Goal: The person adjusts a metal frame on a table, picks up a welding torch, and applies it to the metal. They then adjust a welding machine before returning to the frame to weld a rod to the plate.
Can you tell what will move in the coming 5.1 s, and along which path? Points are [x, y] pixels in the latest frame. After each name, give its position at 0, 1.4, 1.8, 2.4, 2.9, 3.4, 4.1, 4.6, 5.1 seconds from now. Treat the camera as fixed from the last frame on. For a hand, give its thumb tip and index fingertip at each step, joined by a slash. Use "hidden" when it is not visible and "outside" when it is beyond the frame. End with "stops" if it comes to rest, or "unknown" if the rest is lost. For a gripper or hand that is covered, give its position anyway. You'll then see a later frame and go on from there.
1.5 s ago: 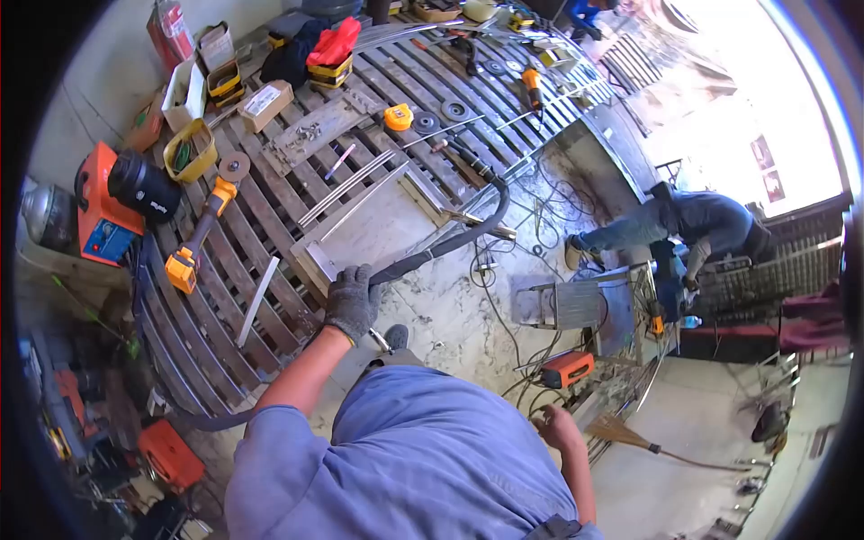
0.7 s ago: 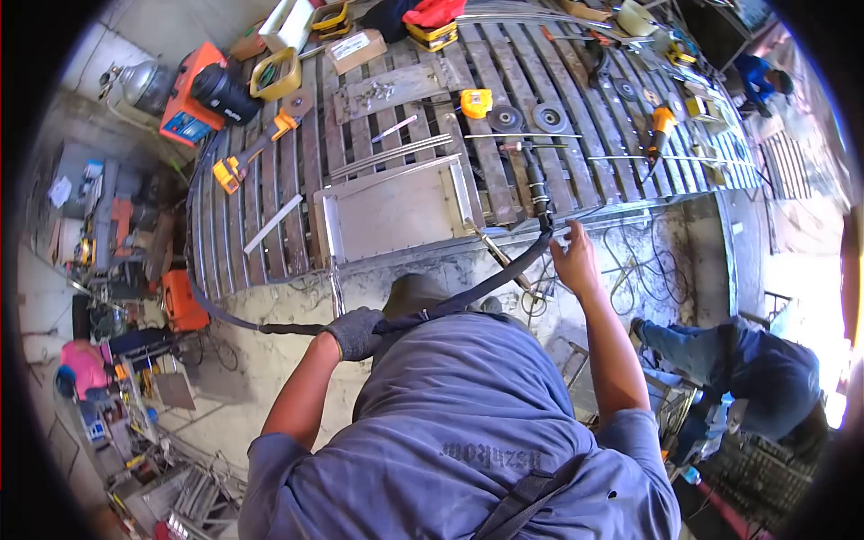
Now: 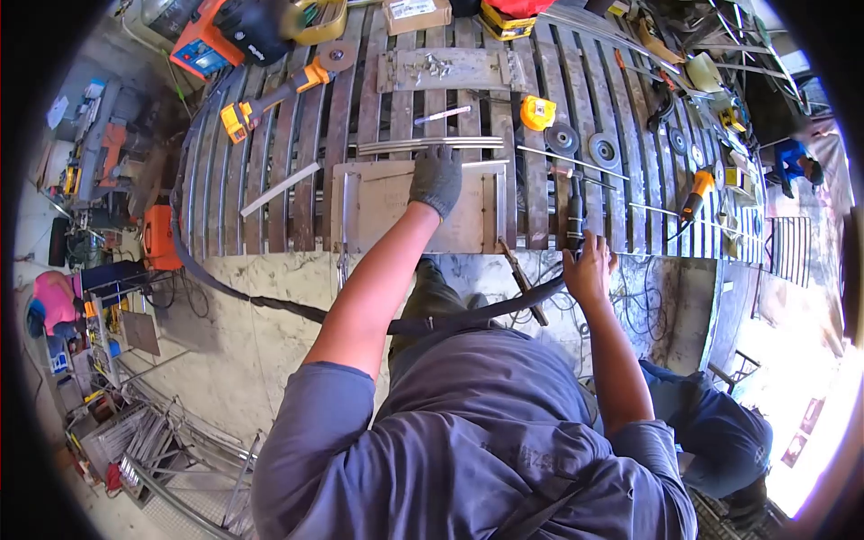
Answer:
short steel rod: [421, 163] [422, 237] stops
left hand: [452, 166]/[451, 159] [442, 240]/[440, 237] [442, 244]/[442, 238] [439, 244]/[441, 240] [438, 243]/[441, 236] stops
right hand: [569, 254]/[589, 232] [571, 254]/[587, 231] [565, 256]/[579, 236] [569, 266]/[583, 251] [492, 381]/[515, 372] [458, 389]/[486, 378] [466, 385]/[488, 371] stops

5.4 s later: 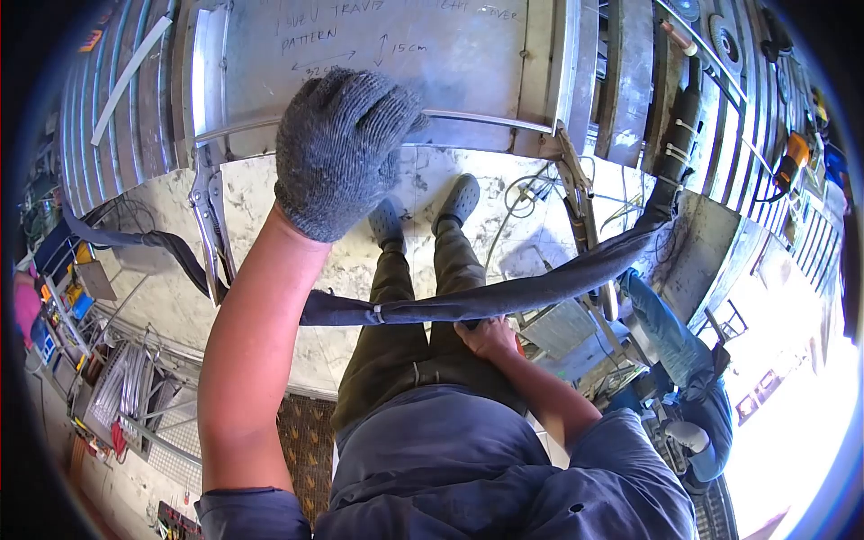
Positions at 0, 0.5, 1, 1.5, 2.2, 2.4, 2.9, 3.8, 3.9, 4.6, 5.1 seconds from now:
black TIG welding torch with cable: [683, 124] [683, 124] [683, 124] [683, 124] [689, 112] [699, 115] [743, 182] [689, 205] [688, 205] [687, 210] [738, 191]
right hand: [457, 324]/[493, 302] [458, 325]/[490, 301] [454, 322]/[473, 306] [559, 311]/[573, 302] [660, 143]/[713, 130] [673, 149]/[715, 130] [725, 239]/[766, 180] [697, 268]/[720, 186] [695, 265]/[720, 182] [686, 268]/[715, 187] [724, 240]/[769, 196]

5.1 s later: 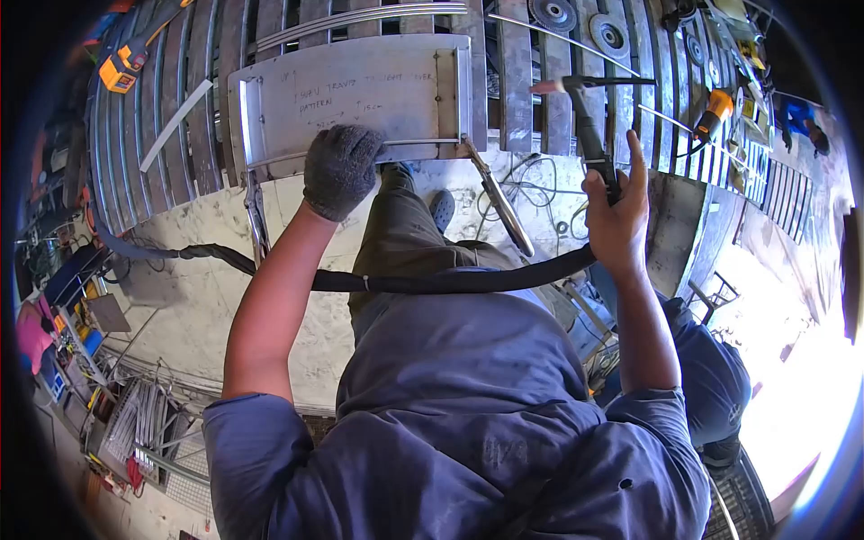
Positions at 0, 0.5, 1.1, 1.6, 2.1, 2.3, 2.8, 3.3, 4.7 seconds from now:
black TIG welding torch with cable: [591, 142] [558, 157] [531, 160] [526, 163] [538, 158] [541, 156] [551, 160] [654, 300] hidden
left hand: [372, 149]/[379, 137] [373, 149]/[380, 137] [372, 150]/[380, 137] [376, 148]/[380, 139] [371, 151]/[379, 138] [371, 150]/[379, 137] [380, 151]/[380, 137] [341, 256]/[313, 232] [76, 226]/[86, 229]
right hand: [589, 177]/[627, 138] [566, 198]/[581, 148] [547, 197]/[549, 141] [544, 201]/[537, 148] [552, 196]/[561, 140] [555, 195]/[565, 139] [564, 204]/[577, 145] [608, 262]/[694, 192] [426, 306]/[445, 293]

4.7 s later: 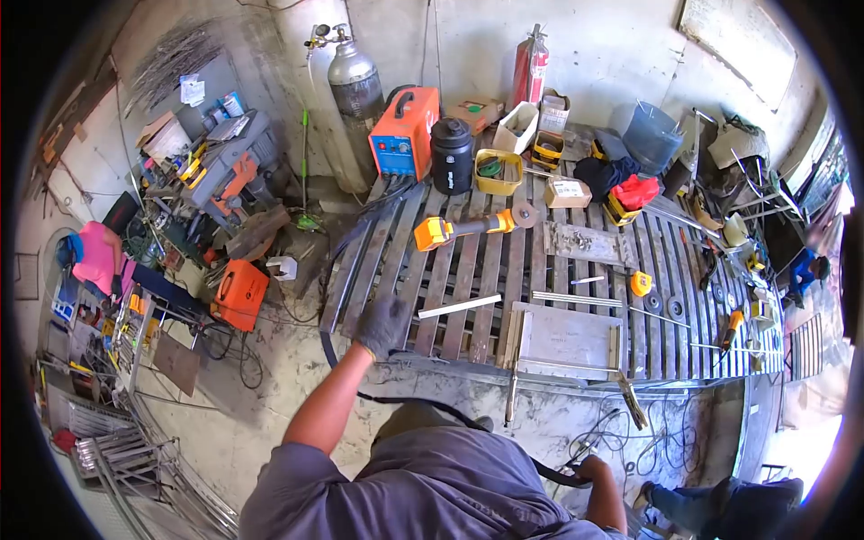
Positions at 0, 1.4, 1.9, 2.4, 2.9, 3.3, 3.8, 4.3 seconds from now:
black TIG welding torch with cable: hidden [429, 528] [467, 512] [622, 467] [719, 389] [627, 348] [584, 326] [570, 324]
left hand: [409, 301]/[398, 310] [405, 148]/[407, 154] [400, 163]/[410, 175] [464, 346]/[462, 345] [529, 406]/[530, 403] [548, 388]/[547, 393] [553, 388]/[551, 391] [538, 365]/[536, 363]
right hand: [569, 480]/[580, 474] [407, 520]/[406, 525] [447, 510]/[475, 532] [604, 476]/[652, 478] [697, 417]/[746, 391] [638, 384]/[651, 323] [601, 342]/[588, 302] [586, 337]/[578, 308]

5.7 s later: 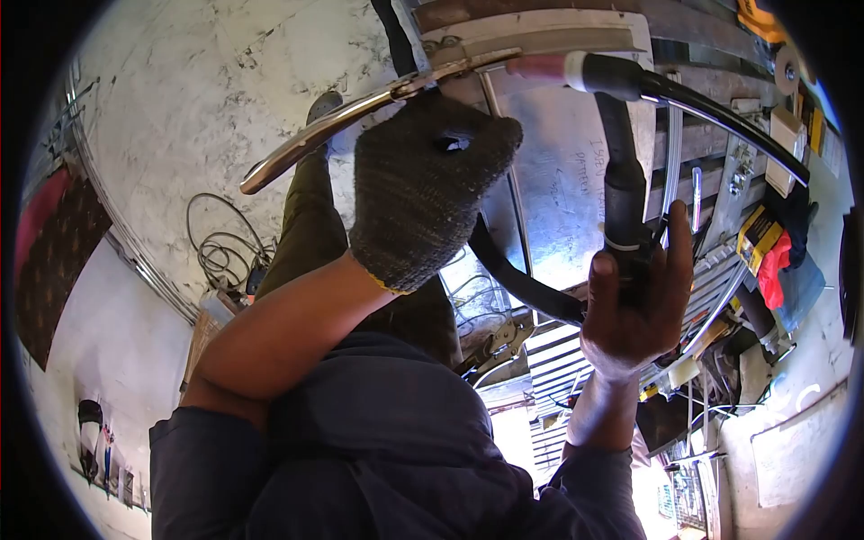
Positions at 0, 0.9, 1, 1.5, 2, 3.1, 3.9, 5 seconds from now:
black TIG welding torch with cable: [624, 196] [645, 206] [640, 213] [617, 210] [615, 207] [632, 207] [646, 313] outside
left hand: [500, 144]/[508, 132] [514, 148]/[494, 144] [511, 137]/[492, 138] [506, 149]/[501, 143] [499, 150]/[507, 138] [502, 151]/[506, 138] [499, 170]/[451, 152] [440, 301]/[552, 247]
right hand: [607, 253]/[680, 206] [617, 261]/[696, 222] [613, 265]/[697, 227] [591, 274]/[661, 225] [590, 269]/[661, 217] [615, 267]/[692, 224] [618, 348]/[673, 331] outside

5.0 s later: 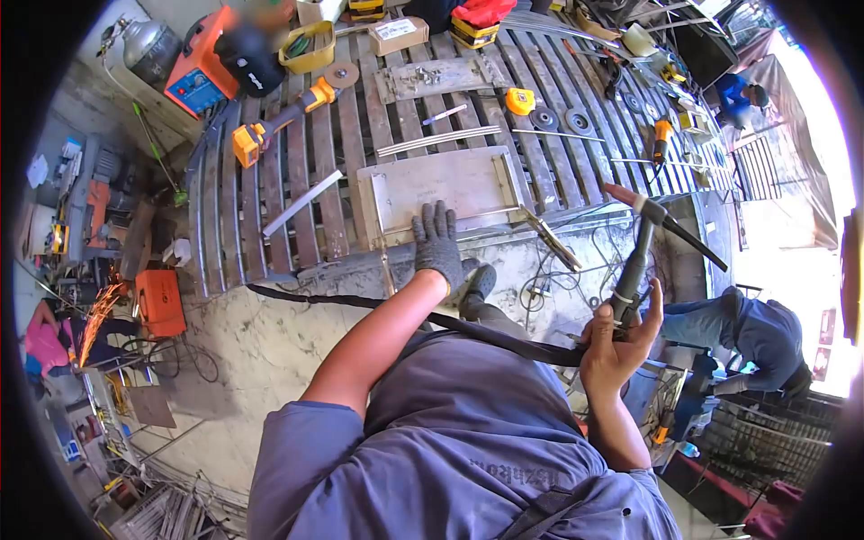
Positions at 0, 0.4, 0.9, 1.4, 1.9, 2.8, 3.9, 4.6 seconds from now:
black TIG welding torch with cable: [632, 274] [677, 290] [706, 201] [654, 209] [644, 246] [582, 291] [606, 247] [507, 207]
thin filler wire: [559, 134] [559, 134] [559, 134] [559, 134] [564, 136] [367, 159] [401, 168] [439, 156]
left hand: [476, 260]/[449, 210] [444, 313]/[440, 332] [350, 333]/[339, 328] [498, 207]/[495, 198] [557, 141]/[558, 132] [337, 193]/[339, 195] [453, 157]/[443, 159] [455, 164]/[451, 162]
right hand: [603, 305]/[655, 281] [639, 316]/[685, 297] [681, 213]/[721, 209] [643, 227]/[668, 218] [634, 261]/[655, 249] [563, 326]/[623, 292] [574, 270]/[638, 268] [486, 214]/[522, 217]

